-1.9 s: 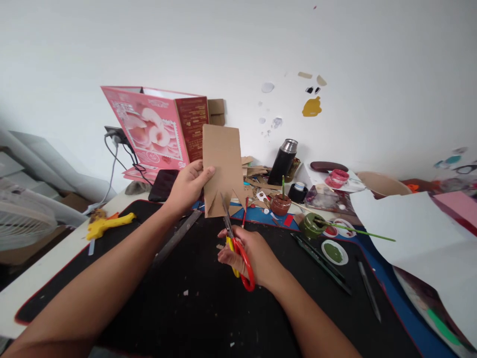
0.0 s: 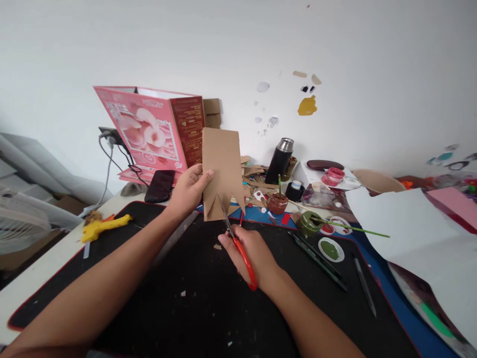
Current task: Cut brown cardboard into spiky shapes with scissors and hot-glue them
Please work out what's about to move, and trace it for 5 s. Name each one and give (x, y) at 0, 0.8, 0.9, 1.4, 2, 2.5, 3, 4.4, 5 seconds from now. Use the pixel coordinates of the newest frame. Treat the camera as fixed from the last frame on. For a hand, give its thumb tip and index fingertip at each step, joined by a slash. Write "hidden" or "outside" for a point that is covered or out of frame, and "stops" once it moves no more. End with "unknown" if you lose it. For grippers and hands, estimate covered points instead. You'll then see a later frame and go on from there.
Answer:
left hand: (217, 170)/(216, 173) (218, 170)/(216, 173) (218, 170)/(216, 173) (215, 168)/(214, 170) (218, 169)/(219, 170) (222, 173)/(220, 176) (221, 175)/(220, 177) (223, 173)/(221, 176) (226, 177)/(227, 176)
right hand: (218, 236)/(225, 246) (221, 236)/(226, 250) (221, 236)/(225, 250) (205, 249)/(217, 244) (212, 243)/(218, 245) (216, 238)/(220, 245) (221, 234)/(229, 247) (206, 255)/(218, 241) (211, 243)/(220, 245)

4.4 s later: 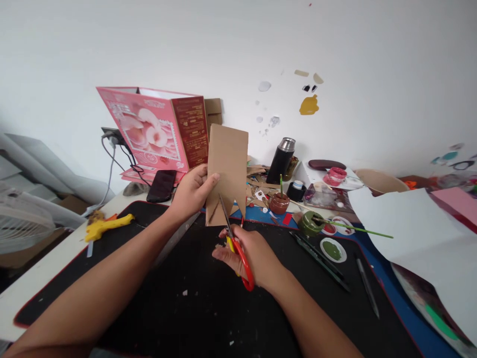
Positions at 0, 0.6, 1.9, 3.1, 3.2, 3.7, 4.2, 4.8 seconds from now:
brown cardboard sheet with spiky edge: (227, 171) (230, 174) (230, 176) (229, 177) (228, 176) (191, 147) (224, 180) (246, 182)
scissors with red and yellow handles: (233, 240) (234, 241) (234, 240) (234, 239) (233, 238) (233, 239) (256, 223) (266, 221)
left hand: (224, 173)/(222, 176) (228, 177)/(228, 175) (227, 177)/(227, 177) (228, 178)/(226, 178) (227, 177)/(226, 178) (187, 145)/(182, 150) (220, 175)/(217, 179) (230, 201)/(228, 204)
right hand: (207, 254)/(220, 240) (213, 242)/(221, 245) (222, 236)/(231, 247) (222, 237)/(226, 247) (221, 237)/(224, 245) (218, 239)/(220, 243) (243, 208)/(240, 222) (250, 208)/(252, 218)

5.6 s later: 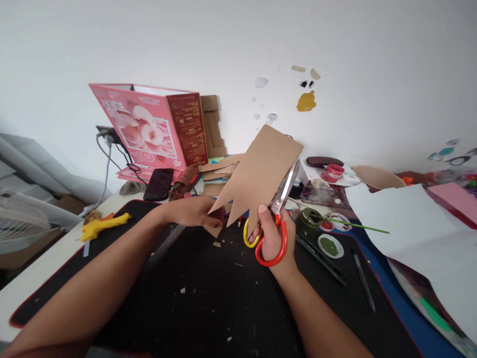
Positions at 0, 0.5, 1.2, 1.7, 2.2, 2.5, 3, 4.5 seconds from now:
brown cardboard sheet with spiky edge: (259, 175) (256, 177) (237, 185) (225, 170) (220, 167) (222, 195) (214, 210) (203, 263)
scissors with red and yellow handles: (274, 217) (272, 216) (259, 221) (250, 224) (249, 223) (254, 220) (263, 214) (253, 226)
small triangular cardboard scrap: (214, 229) (214, 215) hidden hidden hidden hidden hidden hidden
left hand: (222, 226)/(224, 225) (222, 210)/(221, 211) (224, 188)/(224, 198) (221, 176)/(220, 179) (217, 171)/(215, 176) (218, 186)/(212, 196) (207, 206)/(198, 213) (244, 187)/(239, 183)
right hand: (257, 203)/(260, 218) (258, 202)/(259, 217) (242, 210)/(247, 223) (233, 215)/(235, 224) (234, 214)/(234, 224) (240, 209)/(239, 220) (251, 201)/(250, 214) (235, 220)/(238, 242)

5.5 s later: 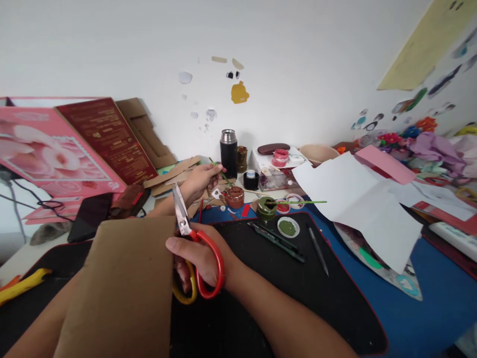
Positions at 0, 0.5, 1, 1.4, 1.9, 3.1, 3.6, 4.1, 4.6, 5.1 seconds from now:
brown cardboard sheet with spiky edge: (123, 293) (133, 276) (167, 231) (165, 217) (162, 199) (146, 216) (145, 220) (150, 218) (155, 206) (125, 164)
scissors with red and yellow handles: (189, 237) (200, 226) (221, 215) (225, 215) (218, 216) (207, 222) (205, 223) (206, 223) (210, 221) (187, 239)
left hand: (223, 166)/(224, 172) (200, 174)/(201, 173) (121, 309)/(158, 269) (111, 268)/(151, 253) (126, 212)/(131, 210) (58, 229)/(96, 215) (73, 211)/(94, 211) (67, 204)/(83, 206) (141, 217)/(147, 232) (100, 161)/(103, 174)
right hand: (156, 242)/(174, 254) (179, 220)/(186, 236) (205, 203)/(210, 217) (211, 200)/(217, 219) (203, 204)/(208, 216) (184, 218)/(194, 228) (181, 221)/(192, 230) (183, 219)/(192, 228) (189, 213)/(201, 228) (167, 235)/(172, 245)

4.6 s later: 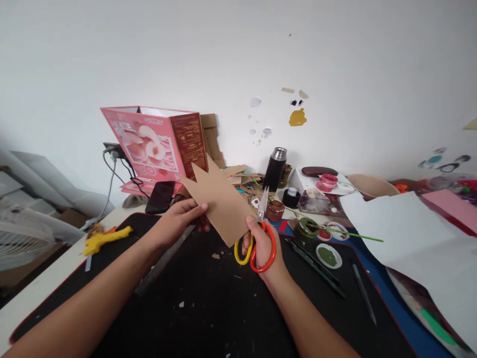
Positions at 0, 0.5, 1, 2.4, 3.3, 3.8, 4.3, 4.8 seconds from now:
brown cardboard sheet with spiky edge: (220, 201) (205, 164) (200, 167) (215, 173) (211, 169) stops
scissors with red and yellow handles: (259, 226) (240, 236) (226, 248) (236, 238) stops
left hand: (213, 207)/(209, 219) (192, 159)/(189, 168) (188, 158)/(188, 164) (220, 181)/(219, 180) (216, 178)/(215, 174) (217, 179)/(215, 176) stops
right hand: (246, 214)/(248, 230) (230, 226)/(223, 236) (216, 251)/(208, 240) (222, 233)/(219, 239) (222, 233)/(220, 236) (220, 234)/(220, 237) (222, 233)/(223, 241) (225, 231)/(225, 243)

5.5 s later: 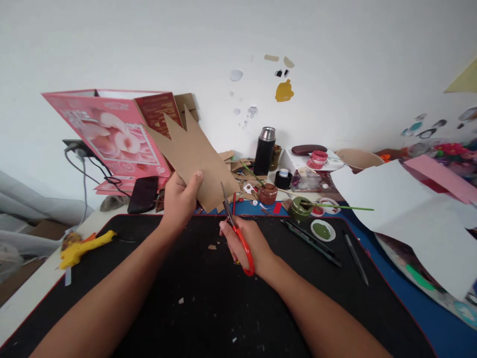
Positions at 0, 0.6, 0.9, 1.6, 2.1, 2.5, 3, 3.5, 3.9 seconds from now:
right hand: (219, 223)/(222, 236) (219, 225)/(223, 236) (212, 229)/(217, 235) (202, 242)/(214, 230) (214, 226)/(222, 239) (214, 227)/(220, 239) (207, 233)/(216, 237) (199, 250)/(209, 228) (210, 229)/(213, 232)

